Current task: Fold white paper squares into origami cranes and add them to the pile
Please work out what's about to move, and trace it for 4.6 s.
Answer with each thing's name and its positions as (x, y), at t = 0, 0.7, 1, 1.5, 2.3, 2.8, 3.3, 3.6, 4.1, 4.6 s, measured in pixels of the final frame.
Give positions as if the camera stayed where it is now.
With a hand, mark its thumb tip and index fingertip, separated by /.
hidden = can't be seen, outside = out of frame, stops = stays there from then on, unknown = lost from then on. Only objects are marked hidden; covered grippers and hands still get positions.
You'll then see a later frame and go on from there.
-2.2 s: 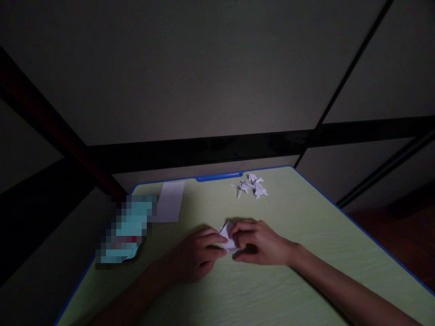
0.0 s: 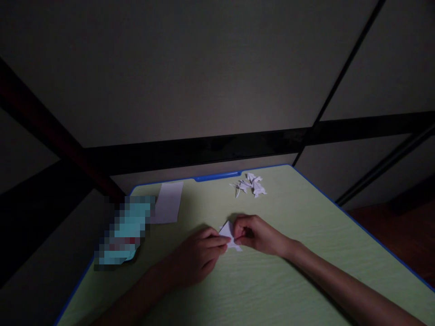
right hand: (236, 243)/(239, 243) (235, 244)/(238, 244) (234, 246)/(238, 244) (234, 244)/(238, 245) (242, 228)/(233, 232) (233, 237)/(225, 236) (233, 240)/(232, 242) (231, 234)/(231, 240) (230, 226)/(229, 233) (235, 234)/(229, 240)

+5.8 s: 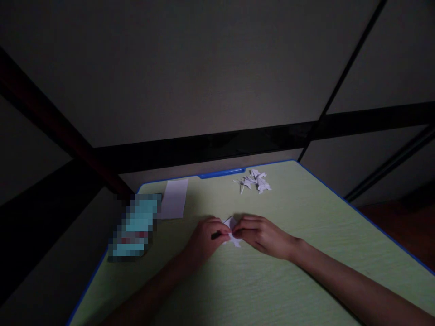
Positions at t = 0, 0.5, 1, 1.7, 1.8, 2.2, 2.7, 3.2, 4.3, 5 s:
partly folded white origami paper: (232, 232) (232, 230) (230, 229) (231, 229) (230, 233) (223, 209) (227, 213) (228, 220) (227, 224) (227, 223)
left hand: (229, 236)/(232, 238) (230, 237)/(232, 241) (225, 252)/(231, 244) (220, 241)/(228, 233) (218, 238)/(226, 220) (227, 219)/(218, 205) (224, 215)/(218, 210) (222, 219)/(221, 222) (220, 226)/(224, 222) (220, 227)/(223, 221)
right hand: (239, 238)/(234, 242) (239, 241)/(233, 246) (241, 243)/(235, 247) (232, 238)/(228, 209) (233, 239)/(228, 209) (223, 213)/(229, 203) (225, 216)/(233, 203) (227, 224)/(224, 212) (229, 229)/(224, 220) (235, 233)/(232, 233)

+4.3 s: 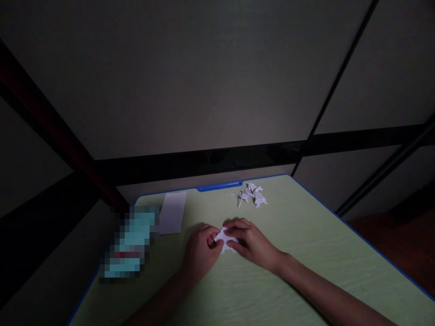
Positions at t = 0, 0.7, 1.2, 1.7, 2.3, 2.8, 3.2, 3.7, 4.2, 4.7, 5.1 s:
left hand: (219, 241)/(222, 238) (218, 242)/(221, 236) (219, 242)/(222, 237) (218, 244)/(221, 234) (221, 245)/(226, 228) (222, 247)/(227, 230) (221, 247)/(227, 232) (220, 247)/(226, 234) (225, 249)/(233, 243) stops
right hand: (228, 245)/(222, 236) (233, 250)/(231, 249) (234, 248)/(229, 247) (234, 248)/(228, 250) (237, 250)/(228, 250) (237, 250)/(232, 252) (237, 250)/(232, 250) (237, 249)/(232, 251) (236, 250)/(233, 251) (235, 249)/(232, 242) (235, 251)/(229, 241)

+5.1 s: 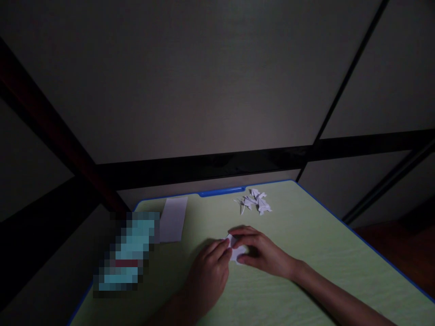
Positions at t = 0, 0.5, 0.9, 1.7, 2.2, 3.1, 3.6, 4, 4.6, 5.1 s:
partly folded white origami paper: (235, 248) (236, 249) (234, 251) (231, 247) (229, 247) (226, 247) (229, 247) stops
left hand: (224, 259)/(236, 251) (225, 261)/(238, 252) (224, 261)/(238, 254) (224, 259)/(237, 254) (223, 259)/(234, 257) (218, 250)/(220, 245) (217, 252)/(222, 248) (222, 251)/(230, 254) (223, 250)/(233, 253) (226, 254)/(234, 255)
right hand: (238, 262)/(231, 250) (242, 260)/(236, 239) (242, 257)/(241, 237) (239, 259)/(228, 258) (239, 265)/(226, 259) (240, 262)/(225, 257) (239, 262)/(225, 255) (239, 262)/(225, 256) (239, 263)/(224, 255) (240, 268)/(228, 257)

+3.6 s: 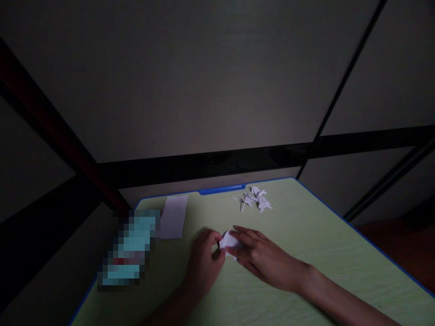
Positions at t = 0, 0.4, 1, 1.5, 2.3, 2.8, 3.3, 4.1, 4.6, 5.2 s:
left hand: (218, 249)/(223, 245) (223, 249)/(231, 251) (223, 248)/(233, 251) (226, 251)/(235, 253) (225, 254)/(235, 250) (225, 251)/(231, 254) (223, 257)/(232, 252) (221, 258)/(231, 250) (222, 256)/(233, 251) (210, 270)/(231, 254)
right hand: (239, 259)/(226, 252) (239, 259)/(226, 253) (240, 260)/(225, 252) (241, 265)/(229, 254) (243, 265)/(234, 259) (243, 265)/(235, 260) (243, 265)/(234, 259) (241, 270)/(233, 258) stops

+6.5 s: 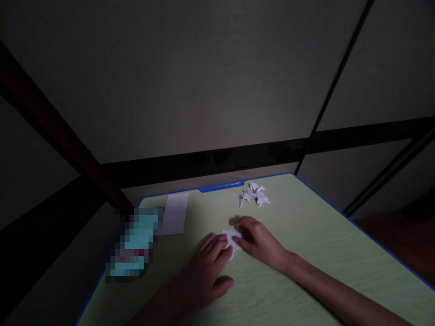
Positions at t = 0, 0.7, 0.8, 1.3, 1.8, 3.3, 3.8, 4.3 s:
right hand: (237, 237)/(233, 230) (236, 238)/(234, 234) (236, 239)/(233, 235) (237, 239)/(231, 239) (239, 246)/(233, 248) (240, 249)/(239, 250) (240, 250)/(238, 250) (245, 244)/(240, 249)

